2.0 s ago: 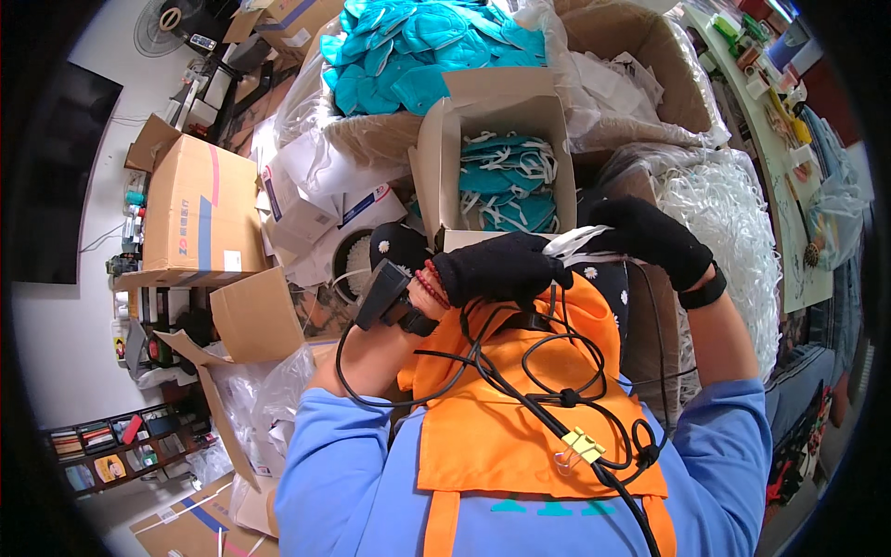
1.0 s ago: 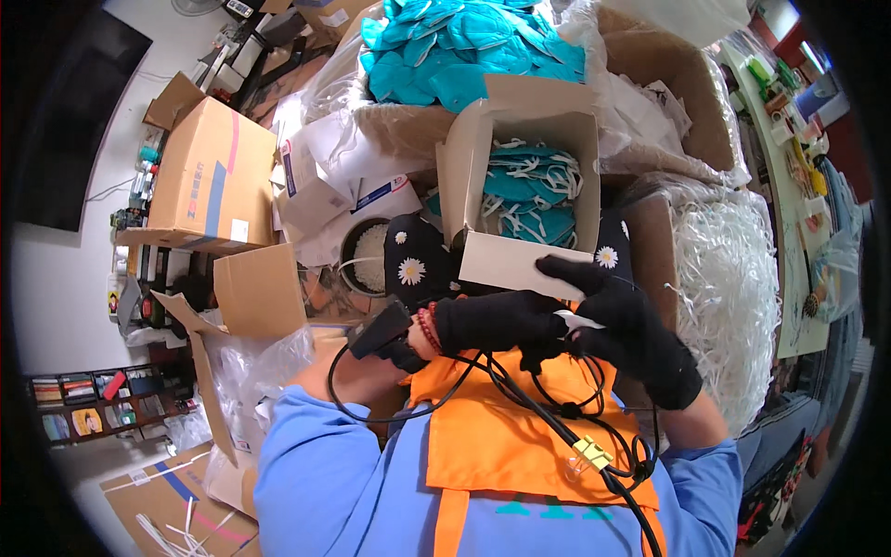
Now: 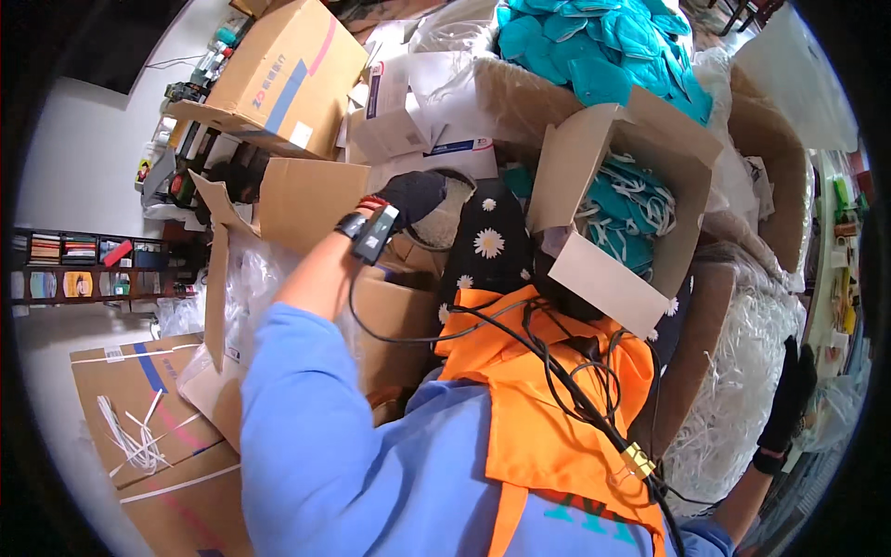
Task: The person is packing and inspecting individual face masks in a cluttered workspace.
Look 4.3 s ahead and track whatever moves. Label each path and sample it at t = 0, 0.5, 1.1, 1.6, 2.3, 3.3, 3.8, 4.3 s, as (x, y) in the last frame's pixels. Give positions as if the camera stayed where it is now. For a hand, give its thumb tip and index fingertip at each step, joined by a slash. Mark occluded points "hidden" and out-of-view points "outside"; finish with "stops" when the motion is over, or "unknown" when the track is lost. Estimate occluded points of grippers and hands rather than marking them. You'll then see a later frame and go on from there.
stack of teal face masks: (629, 199) (629, 199) (637, 209) (634, 211) (654, 230) (672, 228) (654, 203) (661, 245)
left hand: (439, 195)/(437, 192) (439, 193)/(433, 184) (643, 183)/(643, 166) (632, 185)/(631, 174) (636, 239)/(634, 222) (665, 219)/(662, 204) (643, 193)/(644, 175) (656, 249)/(661, 218)
right hand: (798, 365)/(802, 350) (798, 426)/(808, 422) (653, 289)/(660, 280) (619, 307)/(629, 292) (679, 246)/(684, 229) (693, 248)/(687, 230) (737, 265)/(752, 252) (694, 247)/(702, 241)

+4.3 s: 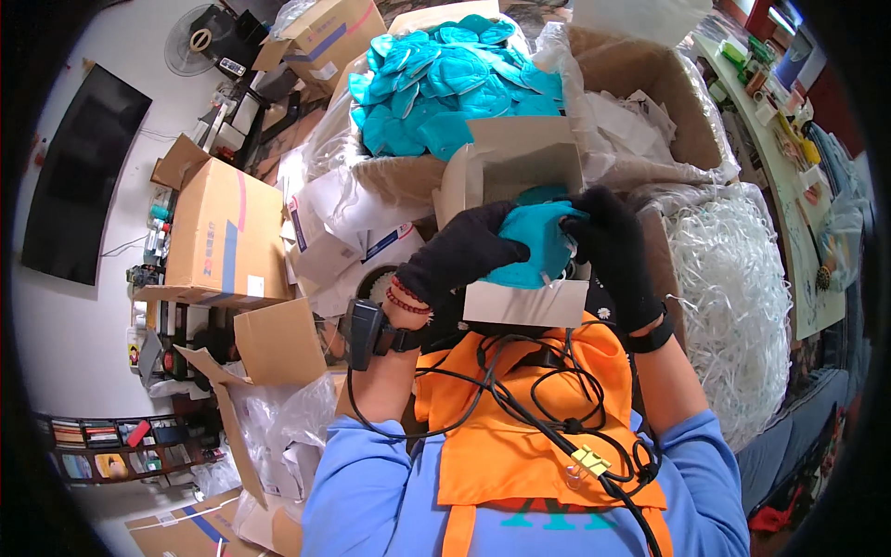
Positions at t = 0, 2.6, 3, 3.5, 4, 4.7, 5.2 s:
stack of teal face masks: (535, 242) (525, 206) (527, 253) (474, 80) hidden hidden hidden
bunch of white elastic ear loops: hidden (525, 293) (581, 248) (612, 270) (594, 227) (601, 242) (601, 236)
left hand: (528, 249)/(526, 220) (524, 228)/(523, 218) (538, 294)/(541, 284) (477, 85)/(478, 93) (584, 240)/(603, 218) (586, 286)/(587, 278) (585, 264)/(587, 255)
right hand: (569, 224)/(574, 214) (547, 275)/(541, 273) (591, 226)/(579, 217) (615, 223)/(606, 238) (618, 175)/(597, 176) (625, 205)/(614, 186) (635, 211)/(623, 183)

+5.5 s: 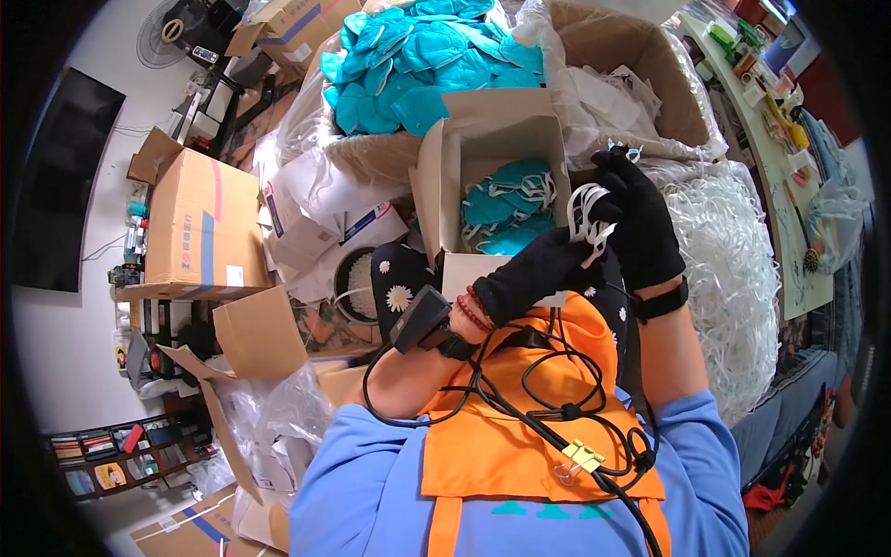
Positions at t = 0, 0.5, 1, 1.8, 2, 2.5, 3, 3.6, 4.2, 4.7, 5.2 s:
bunch of white elastic ear loops: (589, 219) (597, 235) (546, 272) (575, 433) hidden hidden hidden hidden hidden hidden hidden
stack of teal face masks: (508, 203) (508, 203) (508, 203) (508, 203) (508, 203) (508, 203) (527, 209) (513, 222) (522, 203) (516, 191) (523, 160)
left hand: (600, 261)/(606, 249) (568, 275)/(563, 282) (538, 292)/(539, 272) (505, 435)/(520, 418) (386, 348)/(384, 337) (355, 288)/(346, 269) (515, 212)/(511, 206) (506, 174)/(507, 171) (500, 200)/(495, 174) (504, 169)/(496, 158) (504, 191)/(514, 177)
right hand: (620, 184)/(602, 157) (652, 170)/(643, 154) (554, 301)/(542, 274) (635, 418)/(637, 410) (783, 206)/(778, 236) (779, 264)/(792, 246) (656, 215)/(665, 210) (615, 259)/(619, 254) (558, 198)/(553, 184) (564, 192)/(546, 180) (546, 216)/(537, 196)

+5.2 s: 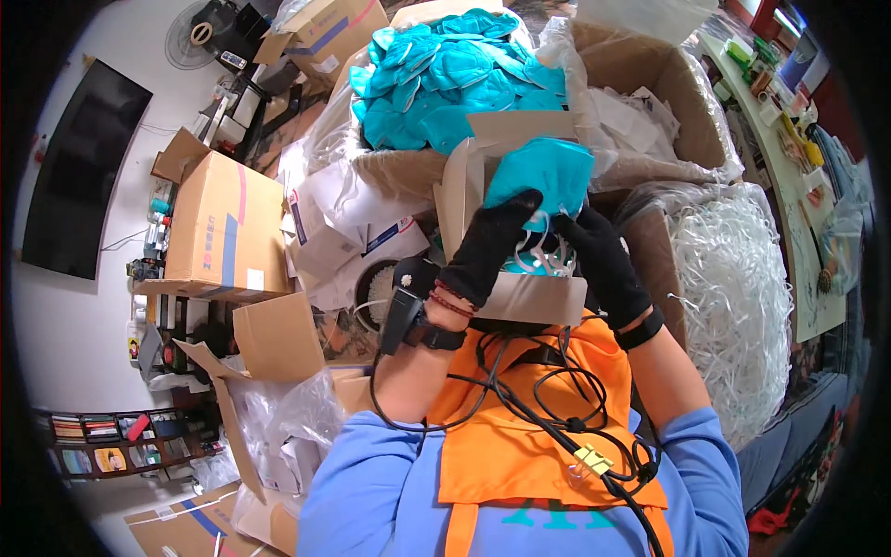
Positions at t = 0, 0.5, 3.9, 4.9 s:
left hand: (521, 211)/(531, 198) (514, 223)/(519, 197) (583, 248)/(602, 232) (606, 276)/(618, 257)
right hand: (560, 236)/(552, 217) (550, 232)/(542, 211) (615, 195)/(600, 173) (652, 185)/(635, 167)

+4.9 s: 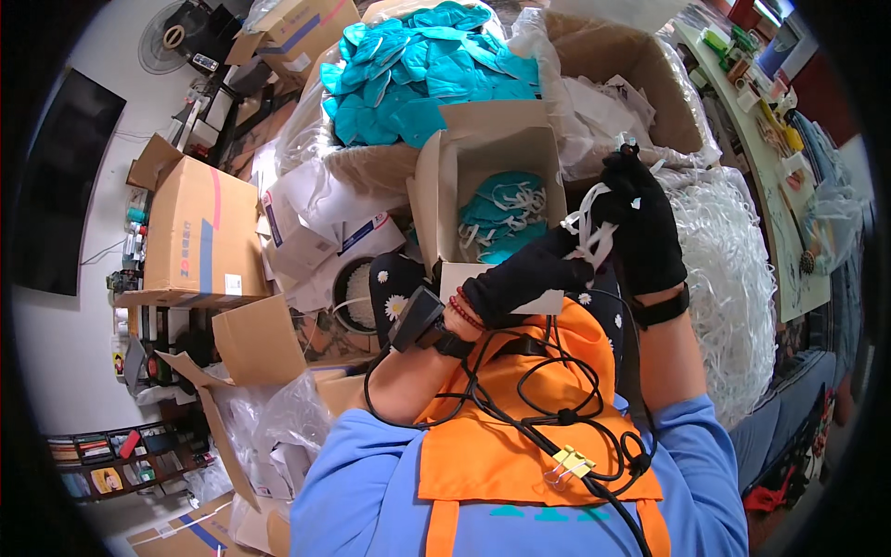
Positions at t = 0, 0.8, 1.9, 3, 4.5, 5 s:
bunch of white elastic ear loops: (590, 227) (593, 231) (508, 212) (579, 260) (559, 304) (571, 443)
left hand: (588, 265)/(600, 246) (582, 253)/(595, 258) (486, 216)/(502, 214) (546, 298)/(554, 282) (543, 331)/(546, 325) (537, 451)/(539, 442)
right hand: (634, 173)/(616, 155) (629, 183)/(617, 156) (649, 197)/(655, 170) (646, 221)/(649, 191) (568, 317)/(552, 307) (626, 532)/(625, 502)

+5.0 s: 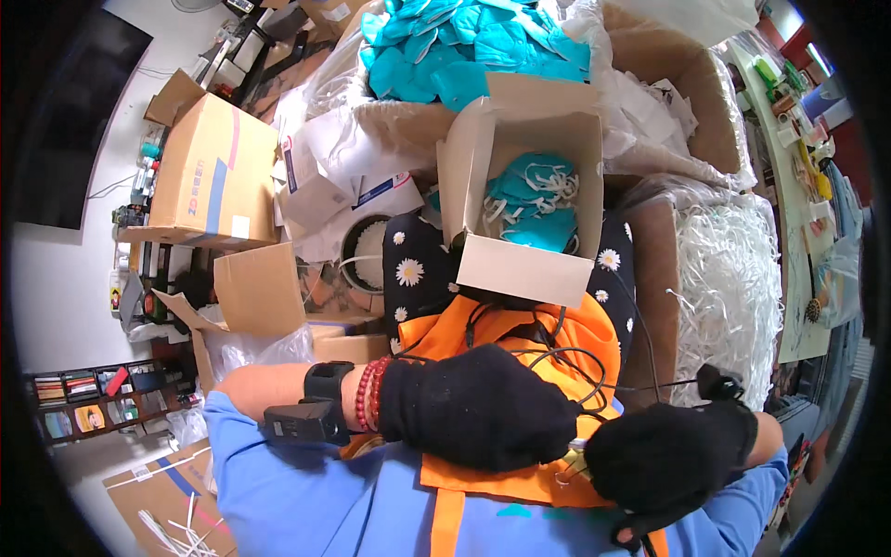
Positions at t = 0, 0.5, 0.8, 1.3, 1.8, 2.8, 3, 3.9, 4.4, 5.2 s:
bunch of white elastic ear loops: (576, 446) (600, 306) (606, 303) (598, 286) (596, 288) (606, 299) (656, 326) hidden hidden hidden
left hand: (540, 448)/(544, 439) (590, 331)/(598, 313) (586, 332)/(596, 320) (595, 321)/(600, 307) (590, 289)/(598, 304) (589, 333)/(598, 317) (586, 384)/(596, 367) (369, 264)/(368, 255) (352, 239)/(352, 240) (522, 171)/(523, 162)
right hand: (615, 544)/(620, 515) (635, 266)/(598, 273) (637, 265)/(595, 259) (639, 257)/(596, 249) (628, 265)/(591, 256) (633, 275)/(598, 267) (666, 309)/(636, 307) (808, 268)/(812, 255) (801, 311)/(809, 303) (528, 284)/(534, 241)

